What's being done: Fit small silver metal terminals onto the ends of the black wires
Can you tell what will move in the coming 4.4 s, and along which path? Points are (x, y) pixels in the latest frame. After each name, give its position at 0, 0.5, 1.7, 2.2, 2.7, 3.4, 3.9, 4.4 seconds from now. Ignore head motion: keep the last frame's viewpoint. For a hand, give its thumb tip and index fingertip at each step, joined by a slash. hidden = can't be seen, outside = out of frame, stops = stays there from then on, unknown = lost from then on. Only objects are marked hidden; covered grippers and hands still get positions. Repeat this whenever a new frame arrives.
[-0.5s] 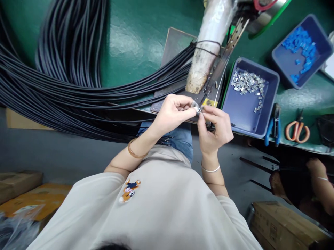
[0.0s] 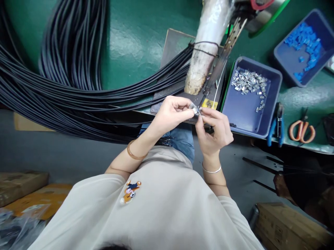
black wire: (181, 109) (183, 110) (141, 126) (140, 131) (142, 128) (140, 130) (143, 128) (143, 128)
thin silver solder wire: (218, 89) (218, 90) (213, 96) (212, 99) (216, 98) stops
small silver terminal: (199, 111) (201, 110) (200, 124) (199, 123) (198, 124) (196, 127) (198, 122) (199, 115)
left hand: (196, 112)/(191, 118) (197, 112)/(192, 118) (194, 126)/(197, 126) (192, 125)/(186, 133) (191, 125)/(191, 128) (193, 130)/(193, 133) (192, 124)/(194, 128) (198, 119)/(191, 123)
right hand: (200, 118)/(200, 119) (202, 117)/(201, 115) (206, 118)/(212, 121) (208, 122)/(209, 123) (203, 125)/(199, 119) (198, 125)/(199, 129) (203, 120)/(201, 121) (207, 123)/(209, 120)

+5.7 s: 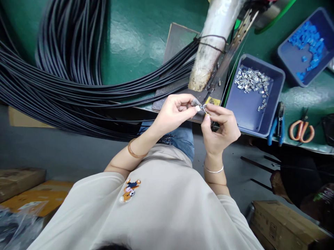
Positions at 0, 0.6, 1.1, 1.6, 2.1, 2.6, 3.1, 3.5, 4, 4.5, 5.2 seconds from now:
thin silver solder wire: (225, 89) (225, 89) (225, 90) (226, 88) (226, 87) (222, 96) (237, 101) (226, 88) (228, 87) stops
small silver terminal: (202, 107) (204, 108) (202, 109) (203, 106) (202, 107) (200, 117) (203, 113) (203, 108) stops
left hand: (203, 110)/(196, 113) (203, 111)/(198, 114) (201, 113)/(195, 118) (199, 109)/(197, 115) (199, 111)/(197, 116) (197, 120)/(195, 123) (198, 118)/(197, 120) (200, 113)/(194, 117) (199, 109)/(196, 113) (209, 109)/(197, 112) (202, 110)/(195, 113)
right hand: (206, 117)/(207, 120) (205, 118)/(206, 120) (204, 119)/(204, 122) (205, 115)/(206, 118) (204, 118)/(205, 120) (203, 121)/(202, 117) (231, 123)/(238, 116) (205, 121)/(207, 122) stops

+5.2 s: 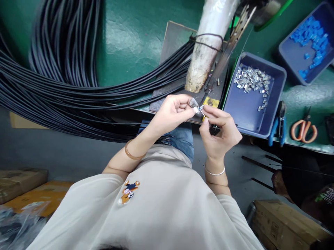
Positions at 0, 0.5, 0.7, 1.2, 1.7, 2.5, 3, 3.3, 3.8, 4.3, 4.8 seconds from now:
black wire: (144, 123) (143, 123) (144, 123) (144, 123) (144, 124) (143, 122) (144, 127) (134, 135) (128, 108) hidden hidden
thin silver solder wire: (228, 87) (228, 87) (228, 87) (228, 88) (228, 88) (228, 87) (241, 96) (240, 89) (238, 78) (257, 105) (224, 83)
small silver terminal: (201, 108) (202, 106) (202, 107) (201, 107) (201, 108) (203, 108) (201, 130) (191, 143) (170, 91) hidden hidden
left hand: (199, 112)/(192, 115) (201, 112)/(193, 114) (202, 111)/(193, 114) (201, 111)/(192, 114) (199, 112)/(191, 115) (203, 112)/(196, 114) (195, 132)/(194, 136) (186, 142)/(187, 144) (171, 92)/(171, 95) (196, 131)/(196, 131) (197, 125)/(197, 124)
right hand: (204, 121)/(205, 123) (205, 120)/(204, 122) (204, 120)/(205, 123) (204, 120)/(205, 123) (203, 121)/(204, 124) (205, 118)/(204, 119) (222, 124)/(228, 123) unknown

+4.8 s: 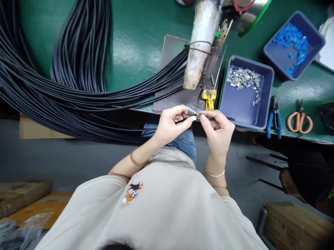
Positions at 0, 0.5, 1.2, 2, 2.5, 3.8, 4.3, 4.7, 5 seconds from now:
thin silver solder wire: (217, 80) (216, 80) (215, 81) (228, 96) (219, 93) (223, 82) (213, 86) (212, 88) (214, 90)
left hand: (196, 119)/(196, 118) (198, 120)/(198, 118) (199, 120)/(190, 126) (193, 120)/(191, 123) (196, 119)/(191, 125) (199, 116)/(193, 117) (199, 118)/(194, 118) (201, 120)/(193, 119) (197, 123)/(192, 122)
right hand: (201, 116)/(199, 115) (204, 117)/(202, 119) (206, 115)/(202, 113) (246, 114)/(238, 114) (213, 120)/(213, 119) (233, 99)/(235, 103) (204, 117)/(204, 114) (203, 118)/(203, 116) (203, 119)/(201, 116)

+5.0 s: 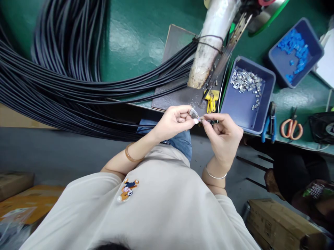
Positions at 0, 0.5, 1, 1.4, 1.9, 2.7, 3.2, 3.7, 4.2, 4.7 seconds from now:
thin silver solder wire: (219, 92) (220, 93) (219, 96) (246, 105) (254, 70) (251, 69) (214, 96) (216, 91) stops
small silver terminal: hidden hidden hidden hidden (253, 104) (253, 114) (211, 114) (202, 110) stops
left hand: (199, 124)/(193, 122) (199, 124)/(192, 123) (197, 127)/(190, 127) (204, 134)/(203, 135) (191, 114)/(187, 112) (201, 113)/(197, 115) (205, 119)/(195, 118) (206, 116)/(195, 117) (201, 113)/(193, 117) (199, 115)/(193, 119)
right hand: (205, 121)/(203, 118) (206, 121)/(205, 118) (202, 125)/(199, 122) (266, 134)/(273, 125) (253, 107)/(255, 108) (260, 108)/(262, 109) (210, 120)/(212, 120) (205, 121)/(207, 119) (202, 122)/(202, 120) (205, 116)/(205, 118)

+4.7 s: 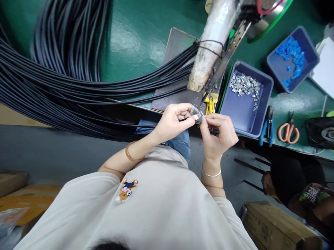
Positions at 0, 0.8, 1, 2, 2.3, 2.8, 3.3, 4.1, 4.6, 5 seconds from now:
black wire: (146, 126) (147, 125) (148, 124) (148, 122) stops
thin silver solder wire: (216, 94) (218, 94) (218, 93) (219, 87) stops
small silver terminal: (201, 114) (200, 110) (201, 110) (203, 106) (202, 107) (201, 107) (201, 108) (202, 105) stops
left hand: (198, 117)/(192, 122) (201, 112)/(193, 118) (203, 112)/(193, 118) (198, 110)/(194, 113) (198, 110)/(195, 113) (196, 110)/(193, 114) (200, 111)/(192, 116) (199, 107)/(194, 113) stops
right hand: (204, 119)/(204, 121) (203, 120)/(203, 120) (203, 120)/(203, 121) (203, 115)/(204, 114) (201, 115)/(203, 116) (201, 116)/(202, 116) (203, 115)/(203, 115) (203, 113)/(203, 114) (201, 116)/(201, 116) (202, 114)/(202, 113)

